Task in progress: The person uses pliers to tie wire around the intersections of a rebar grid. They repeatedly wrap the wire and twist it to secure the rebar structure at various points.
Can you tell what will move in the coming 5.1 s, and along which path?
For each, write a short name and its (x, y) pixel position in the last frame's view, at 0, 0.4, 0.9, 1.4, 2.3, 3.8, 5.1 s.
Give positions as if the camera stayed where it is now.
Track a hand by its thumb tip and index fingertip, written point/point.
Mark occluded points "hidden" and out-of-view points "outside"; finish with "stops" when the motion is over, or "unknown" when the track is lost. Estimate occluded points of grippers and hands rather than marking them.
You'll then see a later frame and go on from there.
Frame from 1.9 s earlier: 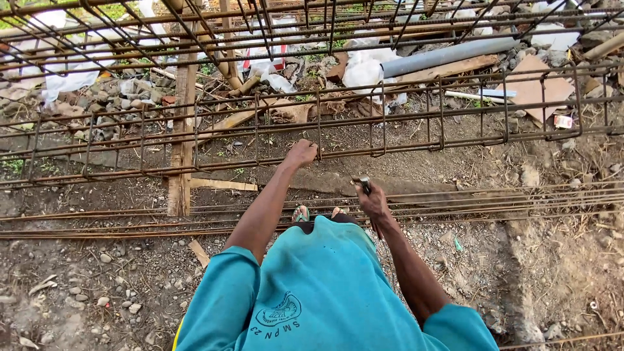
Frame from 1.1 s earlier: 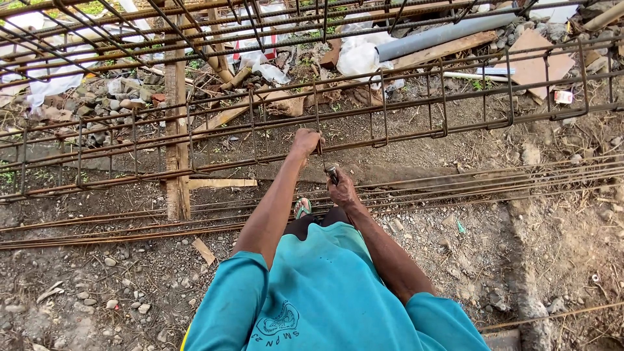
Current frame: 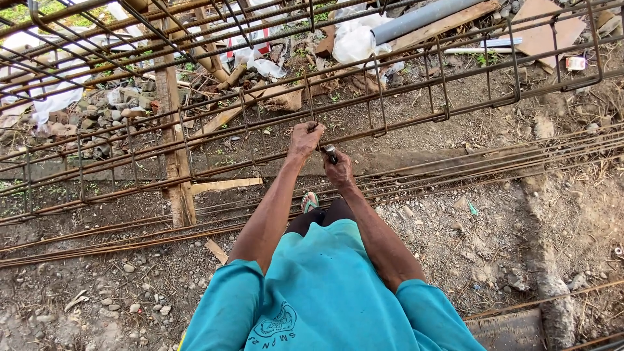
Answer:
red-handled pliers: (333, 160) (333, 156) (327, 155) (331, 152) (328, 153) (349, 170) (331, 145)
thin dark tie wire: (314, 129) (310, 139) (307, 154) (308, 161) (314, 148) (312, 150) (310, 143)
left hand: (323, 129)/(325, 130) (319, 135)/(321, 136) (311, 152)/(315, 150) (309, 165)/(315, 157) (316, 154)/(314, 152) (314, 148)/(312, 147) (314, 147)/(313, 155)
right hand: (323, 155)/(321, 159) (321, 152)/(320, 157) (312, 148)/(314, 152) (313, 146)/(319, 154) (313, 144)/(320, 151) (325, 152)/(325, 154) (314, 149)/(321, 149)

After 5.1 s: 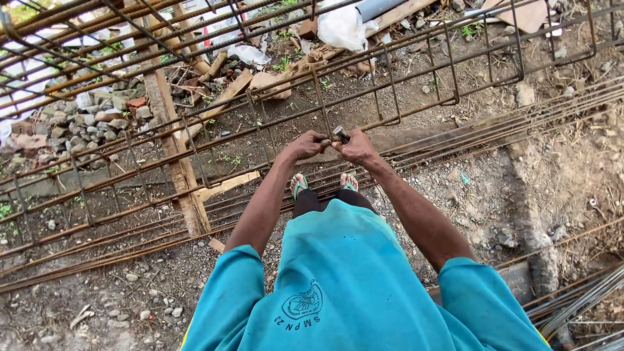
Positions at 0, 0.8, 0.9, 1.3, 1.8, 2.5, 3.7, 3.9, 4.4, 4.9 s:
red-handled pliers: (345, 139) (343, 181) (345, 180) (361, 170) (370, 153) (373, 171) (373, 166) (371, 169) (364, 174) (363, 173)
thin dark tie wire: (324, 139) (325, 145) (328, 146) (332, 146) (330, 142) (329, 152) (330, 153) (334, 158) hidden hidden
left hand: (329, 143)/(328, 151) (327, 140)/(326, 149) (327, 140)/(326, 149) (330, 147)/(328, 149) (330, 145)/(331, 147) (333, 156)/(330, 156) (336, 158)/(341, 156) (338, 161)/(342, 159) (356, 147)/(352, 155) (357, 136)/(361, 157)
right hand: (329, 145)/(334, 144) (329, 160)/(333, 162) (332, 158)/(336, 161) (347, 150)/(350, 150) (353, 143)/(353, 147) (349, 160)/(357, 169) (361, 164)/(355, 147) (361, 167)/(353, 148) (350, 176)/(356, 169) (355, 178)/(359, 170)

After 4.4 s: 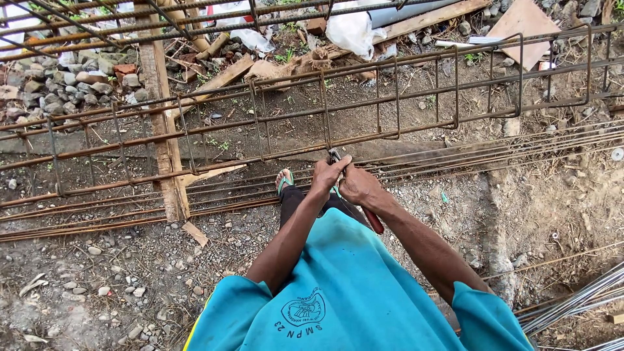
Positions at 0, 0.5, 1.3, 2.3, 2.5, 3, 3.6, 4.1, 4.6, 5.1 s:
red-handled pliers: (354, 185) (354, 185) (357, 186) (359, 185) (359, 186) (355, 186) (354, 187) (358, 192) (366, 183) (363, 174)
thin dark tie wire: hidden hidden (317, 161) hidden hidden hidden hidden hidden hidden (347, 210)
left hand: (351, 158)/(345, 165) (353, 147)/(354, 168) (318, 161)/(312, 134) (329, 147)/(337, 145) (331, 147)/(334, 146) (327, 147)/(333, 147) (330, 146)/(335, 147) (352, 176)/(356, 162) (362, 165)/(357, 165) (366, 185)/(373, 162)
right hand: (341, 185)/(347, 179) (345, 188)/(350, 181) (349, 184)/(342, 184) (350, 184)/(345, 183) (347, 186)/(344, 178) (347, 186)/(343, 174) (346, 181)/(343, 182) (348, 172)/(344, 180) (368, 205)/(378, 191) (367, 191)/(383, 194)

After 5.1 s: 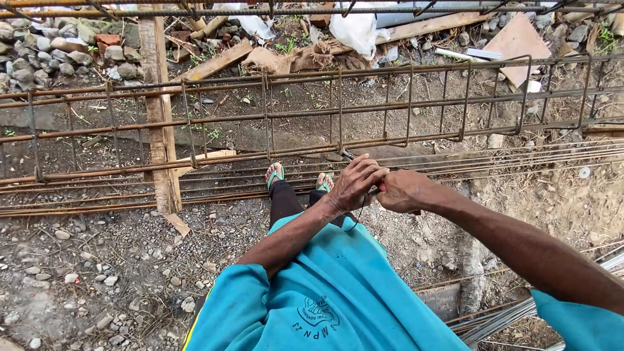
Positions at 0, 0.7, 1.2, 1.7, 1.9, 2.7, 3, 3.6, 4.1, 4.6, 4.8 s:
red-handled pliers: (375, 180) (383, 180) (385, 179) (388, 179) (386, 178) (388, 180) (383, 181) (384, 183) (381, 183) (382, 180) (383, 187)
thin dark tie wire: (357, 215) (363, 217) (367, 208) (374, 208) (377, 208) hidden hidden hidden hidden hidden hidden
left hand: (377, 192)/(389, 170) (389, 182)/(397, 172) (389, 182)/(393, 178) (382, 184)/(399, 167) (386, 183)/(402, 172) (392, 172)/(398, 169) (383, 187)/(401, 169) (386, 182)/(399, 166) (382, 179)/(398, 163) (399, 183)/(388, 183) (395, 190)/(386, 187)
right hand: (379, 198)/(392, 201) (393, 193)/(394, 203) (395, 209)/(406, 178) (406, 193)/(406, 204) (398, 189)/(400, 189) (403, 194)/(406, 207) (394, 208)/(410, 176) (395, 201)/(406, 210) (391, 201)/(408, 180) (391, 203)/(403, 194) (391, 205)/(402, 199)

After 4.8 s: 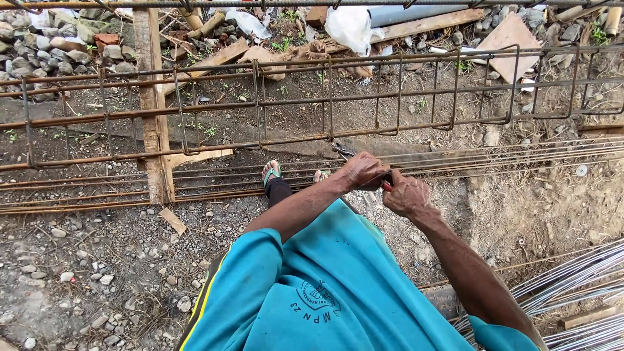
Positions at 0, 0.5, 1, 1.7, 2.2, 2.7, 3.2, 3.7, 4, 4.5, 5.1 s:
red-handled pliers: (373, 175) (377, 192) (380, 203) (392, 185) (384, 186) (375, 170) (357, 173) (324, 163) (306, 159) (287, 167) (351, 171)
thin dark tie wire: hidden hidden (370, 228) (372, 231) (374, 239) (372, 222) (370, 205) (369, 190) (369, 188) (388, 157) hidden
left hand: (385, 178)/(376, 176) (396, 203)/(403, 181) (402, 208)/(405, 197) (402, 187)/(398, 180) (409, 201)/(405, 199) (370, 179)/(360, 164) (337, 146)/(356, 157) (288, 136)/(313, 144) (296, 139)/(310, 151) (244, 154)/(275, 158) (335, 142)/(347, 153)
right hand: (381, 193)/(392, 187) (393, 206)/(401, 195) (390, 218)/(385, 218) (400, 205)/(394, 189) (386, 204)/(388, 203) (380, 188)/(384, 164) (371, 194)/(371, 184) (375, 179)/(378, 182) (386, 183)/(381, 182) (413, 161)/(404, 156) (365, 203)/(359, 165)

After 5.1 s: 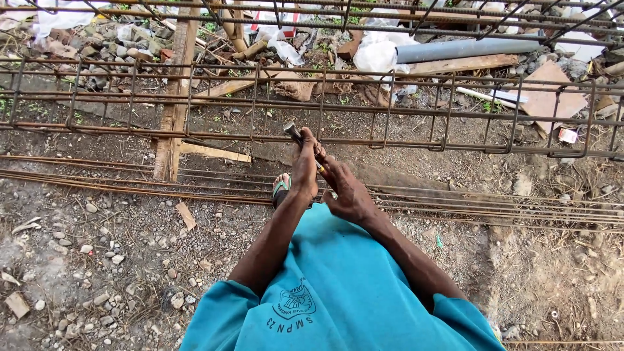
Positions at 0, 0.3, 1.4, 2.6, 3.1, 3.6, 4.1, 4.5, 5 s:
red-handled pliers: (317, 160) (340, 169) (358, 182) (337, 148) (329, 138) (332, 140) (328, 140) (328, 135) (330, 134)
thin dark tie wire: hidden hidden hidden (322, 110) (323, 99) (321, 95) (319, 98) (315, 110) (307, 119)
left hand: (304, 128)/(317, 144) (326, 154)/(332, 149) (342, 160)/(338, 149) (322, 106)/(317, 115) (325, 94)/(320, 89) (325, 91)/(326, 91) (325, 92)/(327, 93) (318, 107)/(319, 105) (306, 119)/(316, 112)
right hand: (328, 195)/(324, 155) (343, 199)/(335, 174) (346, 176)/(341, 175) (331, 130)/(329, 130) (325, 119)/(326, 119) (326, 119)/(327, 117) (323, 121)/(323, 120) (325, 114)/(324, 114) (321, 106)/(324, 112)

